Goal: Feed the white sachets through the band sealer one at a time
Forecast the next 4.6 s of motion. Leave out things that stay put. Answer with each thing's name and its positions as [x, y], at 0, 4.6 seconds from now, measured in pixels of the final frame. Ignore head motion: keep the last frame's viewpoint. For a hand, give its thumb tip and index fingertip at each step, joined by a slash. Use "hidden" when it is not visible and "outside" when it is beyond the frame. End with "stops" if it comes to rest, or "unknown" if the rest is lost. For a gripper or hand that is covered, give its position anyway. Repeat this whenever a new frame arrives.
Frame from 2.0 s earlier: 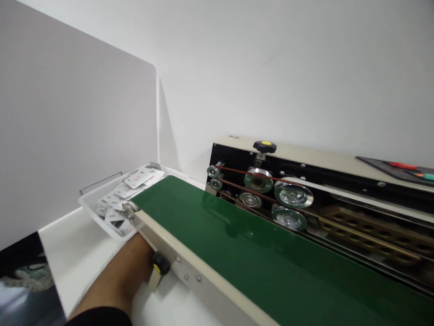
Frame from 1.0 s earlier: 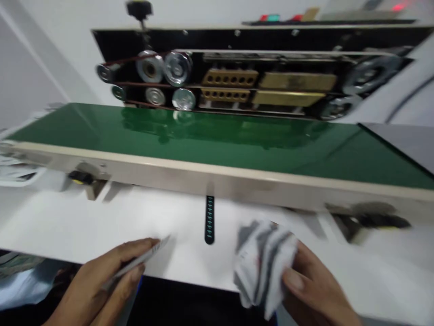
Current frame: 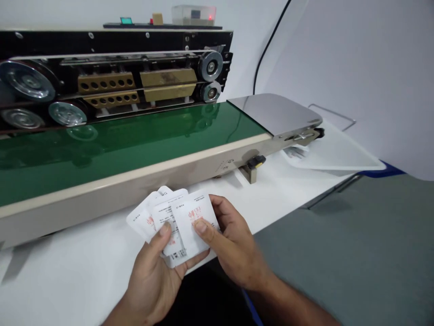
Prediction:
stack of white sachets: [163, 225] [151, 239]
white sachet with red print: [201, 222] [58, 100]
left hand: [165, 220]/[163, 201] [137, 234]/[170, 211]
right hand: [197, 220]/[197, 202] [170, 237]/[175, 199]

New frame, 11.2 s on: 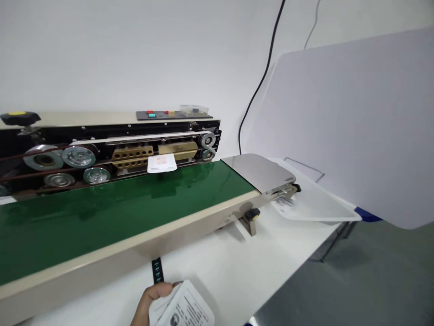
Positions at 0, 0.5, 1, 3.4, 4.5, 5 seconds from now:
white sachet with red print: hidden [228, 154] [205, 162] [205, 162] [205, 162] hidden
white sachet with red print: hidden hidden hidden hidden [236, 195] [231, 153]

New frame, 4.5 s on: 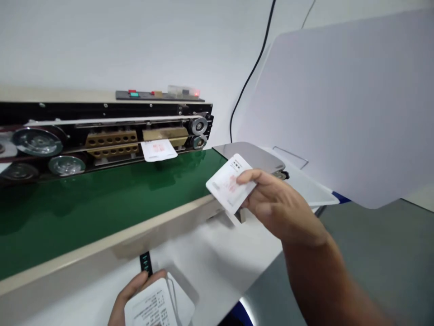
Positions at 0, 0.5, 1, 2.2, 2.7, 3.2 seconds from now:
stack of white sachets: hidden hidden outside hidden hidden [150, 319]
white sachet with red print: [231, 183] [225, 139] [194, 146] stops
white sachet with red print: hidden hidden hidden [257, 187] [225, 139] [193, 147]
right hand: [245, 197]/[241, 184] [227, 143]/[235, 126] [201, 164]/[215, 140] [249, 189]/[252, 182] [226, 143]/[229, 131] [199, 156]/[215, 129]

